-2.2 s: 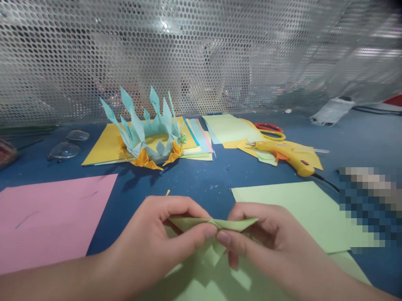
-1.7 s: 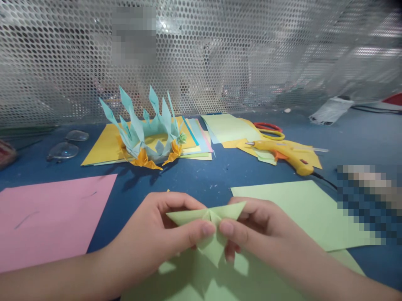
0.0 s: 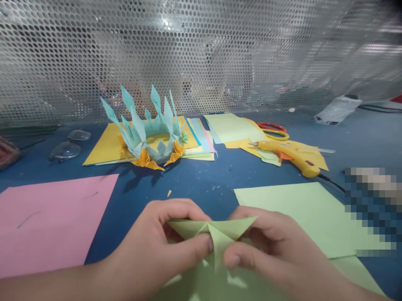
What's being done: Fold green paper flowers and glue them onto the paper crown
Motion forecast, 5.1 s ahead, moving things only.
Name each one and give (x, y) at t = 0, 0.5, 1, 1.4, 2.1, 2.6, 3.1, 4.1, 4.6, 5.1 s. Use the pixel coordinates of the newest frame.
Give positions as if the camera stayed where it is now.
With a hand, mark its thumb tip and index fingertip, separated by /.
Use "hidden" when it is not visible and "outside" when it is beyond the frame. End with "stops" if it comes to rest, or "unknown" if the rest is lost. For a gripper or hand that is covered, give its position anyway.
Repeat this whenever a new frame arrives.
folded green origami paper: (215, 233) (217, 236) (218, 232) (216, 238) (218, 236) (218, 253) (223, 235) (211, 217) (210, 212) (207, 223)
left hand: (210, 243)/(210, 247) (219, 247)/(202, 253) (224, 252)/(215, 257) (228, 261)/(211, 259) (221, 237)/(204, 254) (228, 270)/(201, 278) (223, 238)/(203, 255) (223, 224)/(205, 223) (217, 228)/(200, 235) (212, 242)/(210, 239)
right hand: (209, 262)/(230, 258) (208, 261)/(236, 271) (216, 230)/(234, 256) (220, 226)/(237, 260) (225, 234)/(229, 265) (227, 247)/(234, 283) (220, 251)/(222, 265) (237, 247)/(225, 225) (224, 215)/(220, 205) (224, 224)/(220, 223)

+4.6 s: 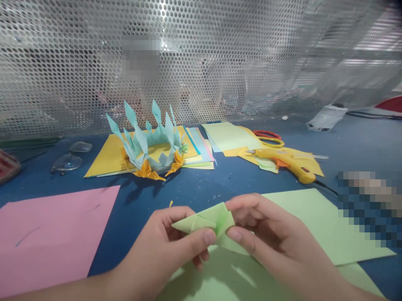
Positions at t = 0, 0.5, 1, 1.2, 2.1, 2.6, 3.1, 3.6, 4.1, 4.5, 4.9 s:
folded green origami paper: (212, 222) (210, 234) (208, 247) (208, 252) (213, 233) (211, 244) (211, 222) (212, 227) (212, 229) (213, 232) (212, 222)
left hand: (220, 239)/(204, 247) (216, 254)/(214, 251) (213, 261)/(210, 270) (211, 263)/(214, 271) (216, 235)/(216, 240) (213, 248)/(216, 264) (217, 225)/(207, 238) (217, 234)/(209, 247) (219, 251)/(212, 257) (221, 248)/(213, 259) (220, 223)/(214, 236)
right hand: (226, 225)/(222, 215) (227, 234)/(223, 234) (223, 241)/(229, 247) (217, 252)/(229, 262) (220, 246)/(230, 265) (224, 255)/(230, 266) (219, 232)/(221, 244) (222, 239)/(218, 248) (219, 239)/(228, 253) (219, 242)/(225, 252) (222, 237)/(221, 235)

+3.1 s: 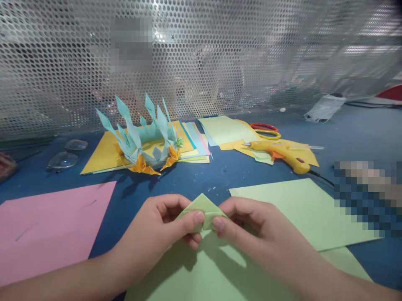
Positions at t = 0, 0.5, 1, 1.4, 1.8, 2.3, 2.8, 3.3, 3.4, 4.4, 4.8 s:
folded green origami paper: (205, 213) (206, 218) (205, 219) (206, 222) (205, 213) (206, 213) (201, 213) (203, 223) (204, 224) (198, 217) (198, 220)
left hand: (209, 215)/(200, 228) (210, 224)/(202, 236) (212, 240)/(205, 245) (214, 237)/(206, 247) (213, 213)/(207, 226) (213, 215)/(211, 230) (213, 232)/(209, 233) (212, 254)/(208, 240) (215, 252)/(208, 241) (214, 219)/(212, 231) (206, 209)/(207, 231)
right hand: (212, 222)/(214, 234) (215, 229)/(212, 237) (212, 228)/(221, 241) (212, 231)/(218, 241) (215, 227)/(213, 225) (217, 227)/(216, 219) (217, 220)/(210, 222) (212, 227)/(213, 231) (212, 229)/(216, 232) (215, 223)/(201, 225) (216, 222)/(207, 219)

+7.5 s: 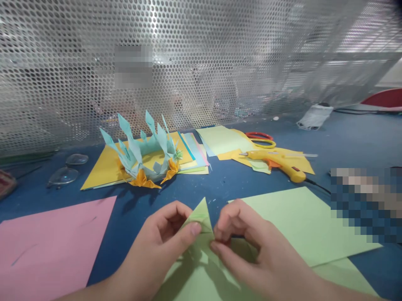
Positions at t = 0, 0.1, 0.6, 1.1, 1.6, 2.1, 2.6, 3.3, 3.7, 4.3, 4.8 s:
folded green origami paper: (200, 224) (199, 220) (204, 229) (204, 229) (204, 230) (204, 227) (202, 226) (203, 228) (204, 226) (205, 231) (206, 238)
left hand: (203, 222)/(191, 230) (205, 223)/(195, 231) (207, 224)/(205, 250) (213, 229)/(207, 255) (218, 244)/(214, 267) (213, 227)/(210, 256) (218, 243)/(208, 257) (218, 245)/(208, 256) (216, 234)/(207, 251) (225, 249)/(212, 264) (230, 265)/(215, 269)
right hand: (218, 246)/(221, 236) (223, 238)/(219, 240) (219, 235)/(207, 226) (226, 236)/(222, 248) (225, 239)/(216, 251) (223, 240)/(214, 252) (218, 244)/(216, 248) (212, 233)/(214, 220) (212, 238)/(211, 230) (218, 229)/(228, 256) (209, 243)/(219, 261)

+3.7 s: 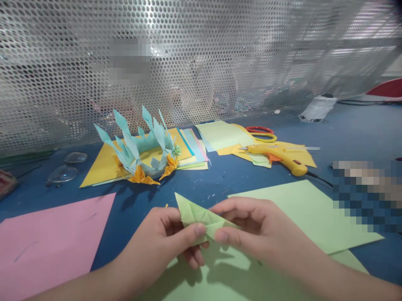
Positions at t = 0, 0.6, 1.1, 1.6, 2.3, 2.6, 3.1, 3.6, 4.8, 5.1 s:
folded green origami paper: (202, 221) (203, 226) (205, 232) (211, 230) (205, 225) (205, 228) (207, 233) (210, 243) (202, 222) (194, 223)
left hand: (215, 228)/(206, 245) (223, 243)/(211, 258) (229, 259)/(214, 262) (214, 245)/(206, 251) (210, 239)/(205, 258) (214, 238)/(209, 257) (208, 241)/(203, 257) (213, 250)/(198, 263) (206, 247)/(213, 217) (203, 223)/(205, 218)
right hand: (210, 233)/(209, 225) (216, 224)/(227, 249) (208, 237)/(217, 255) (212, 234)/(230, 246) (225, 226)/(216, 230) (222, 233)/(217, 247) (212, 239)/(202, 227) (221, 259)/(235, 267) (228, 240)/(211, 249) (222, 250)/(200, 253)

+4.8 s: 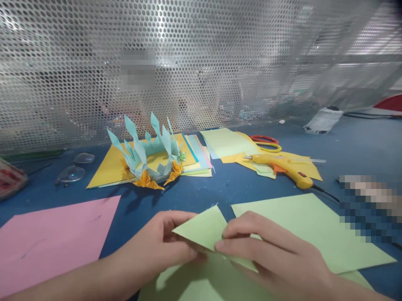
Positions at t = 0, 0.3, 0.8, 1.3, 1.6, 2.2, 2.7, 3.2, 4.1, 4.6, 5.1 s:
folded green origami paper: (206, 231) (198, 231) (203, 237) (202, 241) (202, 244) (199, 239) (200, 252) (206, 230) (212, 252) (213, 256) (209, 259)
left hand: (210, 257)/(217, 226) (208, 232)/(209, 226) (214, 243)/(217, 232) (209, 255)/(217, 239) (205, 262)/(215, 249) (212, 253)/(201, 253) (208, 268)/(214, 255) (210, 245)/(206, 216) (211, 261)/(218, 257) (212, 242)/(208, 260) (208, 249)/(200, 264)
right hand: (231, 251)/(215, 259) (225, 261)/(203, 263) (222, 238)/(222, 251) (214, 242)/(223, 250) (211, 240)/(221, 247) (209, 246)/(219, 251) (212, 248)/(226, 257) (217, 236)/(235, 260) (234, 253)/(219, 266) (238, 255)/(227, 268) (206, 251)/(218, 246)

